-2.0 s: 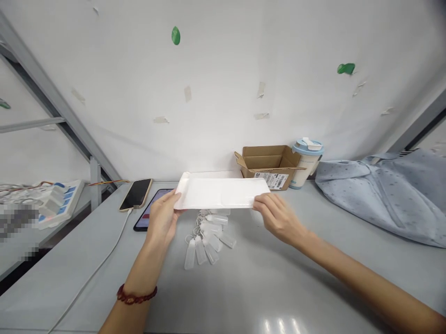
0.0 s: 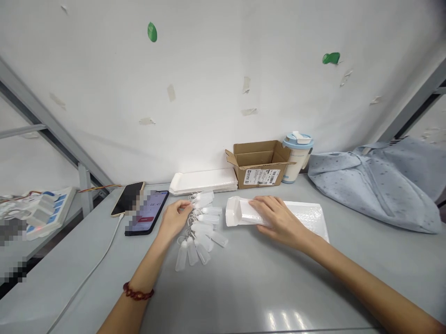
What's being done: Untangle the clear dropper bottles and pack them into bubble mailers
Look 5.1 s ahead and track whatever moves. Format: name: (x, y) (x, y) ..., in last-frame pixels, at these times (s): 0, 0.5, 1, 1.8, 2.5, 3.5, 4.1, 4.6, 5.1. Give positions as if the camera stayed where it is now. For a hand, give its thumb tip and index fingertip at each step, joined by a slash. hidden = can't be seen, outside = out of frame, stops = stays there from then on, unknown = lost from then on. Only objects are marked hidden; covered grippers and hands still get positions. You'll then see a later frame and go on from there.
white bubble mailer: (277, 217) (278, 217) (275, 218) (276, 218) (278, 217) (274, 220) (280, 221) (283, 221) (276, 227)
clear dropper bottle: (204, 198) (203, 197) (227, 214) hidden hidden hidden hidden hidden hidden
clear dropper bottle: hidden hidden hidden (213, 221) (214, 209) (225, 215) hidden hidden hidden
clear dropper bottle: hidden hidden hidden hidden hidden hidden (213, 217) (215, 217) (228, 222)
left hand: (194, 204)/(193, 205) (193, 197)/(191, 199) (216, 213)/(220, 211) (207, 215)/(203, 223) (201, 205)/(199, 211) (213, 213)/(213, 218) (207, 208)/(211, 209) (205, 211)/(205, 216) (220, 218)/(222, 221)
right hand: (261, 221)/(249, 205) (261, 221)/(249, 206) (259, 226)/(246, 207) (260, 224)/(247, 206) (260, 224)/(248, 206) (260, 229)/(245, 210) (258, 228)/(245, 209) (258, 224)/(248, 205) (255, 234)/(242, 212)

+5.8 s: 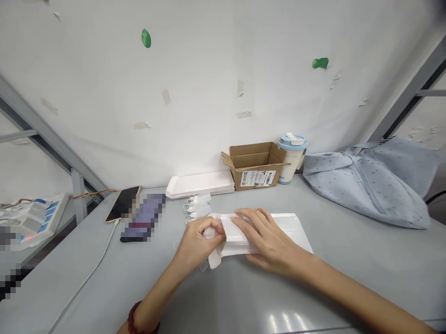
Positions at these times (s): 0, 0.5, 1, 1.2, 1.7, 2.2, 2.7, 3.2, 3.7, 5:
white bubble mailer: (259, 235) (262, 219) (281, 217) (274, 204) (276, 200) (271, 198) stops
white bubble mailer: (201, 183) (201, 183) (201, 183) (201, 183) (202, 183) (200, 184) (212, 188) (228, 197) (259, 217) (275, 224)
left hand: (221, 235)/(222, 237) (220, 219)/(220, 210) (239, 227)/(244, 229) (239, 205)/(241, 207) (216, 189)/(219, 186) (210, 184)/(211, 188) (218, 205)/(220, 210) (206, 197)/(205, 188) (218, 210)/(218, 198) (192, 241)/(200, 232)
right hand: (249, 246)/(232, 221) (249, 232)/(236, 226) (252, 224)/(247, 221) (250, 216)/(252, 197) (261, 211)/(245, 205) (254, 210)/(242, 202) (248, 217)/(253, 189) (263, 214)/(245, 204) (255, 232)/(239, 206) (254, 229)/(242, 208)

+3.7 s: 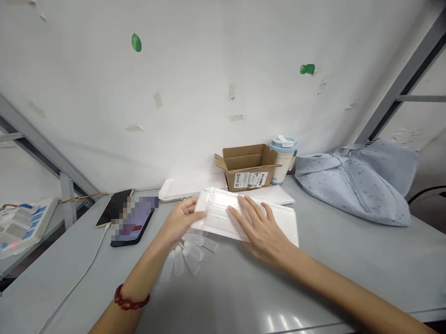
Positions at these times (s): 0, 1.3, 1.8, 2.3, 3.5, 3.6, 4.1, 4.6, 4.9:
white bubble mailer: (247, 218) (264, 225) (264, 224) (265, 227) (265, 227) (264, 227) (263, 231) (265, 226) (265, 226)
clear dropper bottle: hidden (202, 223) (205, 226) (223, 221) hidden hidden hidden hidden hidden
left hand: (209, 211)/(210, 200) (184, 243)/(193, 234) (198, 232)/(201, 233) (220, 223)/(225, 221) (197, 217)/(195, 222) (202, 218)/(200, 223) (227, 235)/(236, 246) (189, 215)/(187, 217) (193, 219)/(188, 228)
right hand: (247, 233)/(231, 208) (247, 229)/(234, 209) (246, 230)/(235, 211) (244, 233)/(232, 213) (245, 230)/(235, 212) (245, 231)/(234, 212) (243, 237)/(230, 220) (246, 228)/(236, 209) (245, 229)/(236, 210)

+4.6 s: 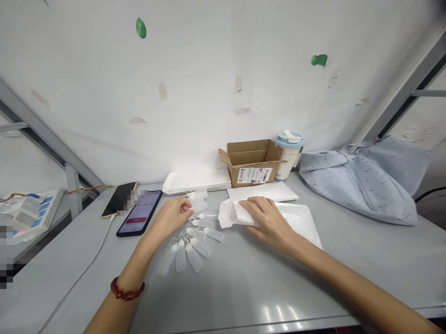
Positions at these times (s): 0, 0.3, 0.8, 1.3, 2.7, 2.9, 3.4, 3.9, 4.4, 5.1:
white bubble mailer: (270, 221) (270, 221) (271, 219) (269, 221) (264, 224) (261, 228) (256, 220) (270, 221) (272, 225) (282, 223)
clear dropper bottle: (208, 215) (207, 216) (211, 209) (227, 216) hidden hidden hidden hidden hidden hidden
left hand: (192, 209)/(190, 211) (196, 213)/(191, 221) (200, 203)/(198, 208) (219, 213)/(220, 216) (227, 220)/(223, 217) (229, 230)/(225, 235) (222, 214)/(224, 222) (224, 223)/(234, 215) (243, 231)/(242, 241) (169, 192)/(173, 189)
right hand: (249, 223)/(240, 205) (248, 224)/(239, 205) (250, 221)/(241, 203) (248, 224)/(239, 206) (246, 231)/(235, 211) (244, 236)/(232, 217) (254, 223)/(233, 211) (257, 218)/(244, 220) (241, 232)/(243, 217) (263, 260)/(243, 227)

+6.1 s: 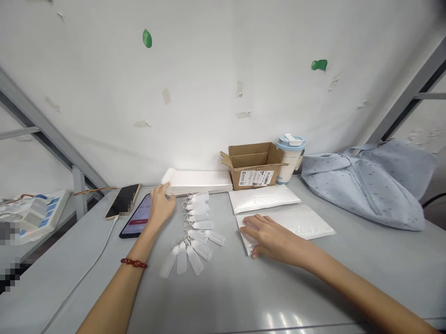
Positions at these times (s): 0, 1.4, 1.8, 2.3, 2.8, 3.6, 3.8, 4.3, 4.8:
white bubble mailer: (283, 227) (323, 231) stops
white bubble mailer: (197, 180) (251, 221) (268, 232) (265, 227) (268, 222) stops
clear dropper bottle: (200, 198) (200, 198) (200, 198) (200, 198) (200, 198) (202, 195) (221, 209) hidden hidden
left hand: (171, 194)/(171, 184) (215, 208)/(214, 204) (228, 220)/(227, 221) (231, 226)/(233, 226) (209, 208)/(208, 213) (202, 198)/(195, 188) (216, 206)/(212, 203) (215, 209)/(221, 214) (184, 211)/(186, 213)
right hand: (253, 250)/(241, 236) (242, 229)/(248, 197) (245, 237)/(246, 196) (251, 242)/(233, 217) (253, 230)/(239, 218) (250, 225)/(241, 210) stops

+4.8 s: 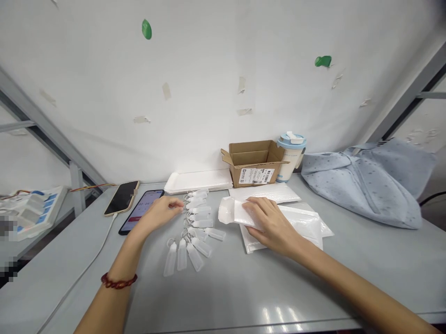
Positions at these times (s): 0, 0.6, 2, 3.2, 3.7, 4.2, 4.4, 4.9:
white bubble mailer: (271, 219) (271, 218) (269, 223) stops
clear dropper bottle: (202, 247) (202, 247) (202, 247) (219, 220) (219, 217) (223, 217) hidden hidden
left hand: (184, 208)/(186, 210) (204, 230)/(204, 236) (192, 233)/(195, 230) (214, 212)/(212, 213) (210, 204)/(208, 207) (214, 210)/(213, 211) (218, 214)/(218, 214) (229, 225)/(230, 229)
right hand: (252, 223)/(243, 209) (250, 223)/(243, 209) (251, 228)/(241, 214) (250, 233)/(238, 217) stops

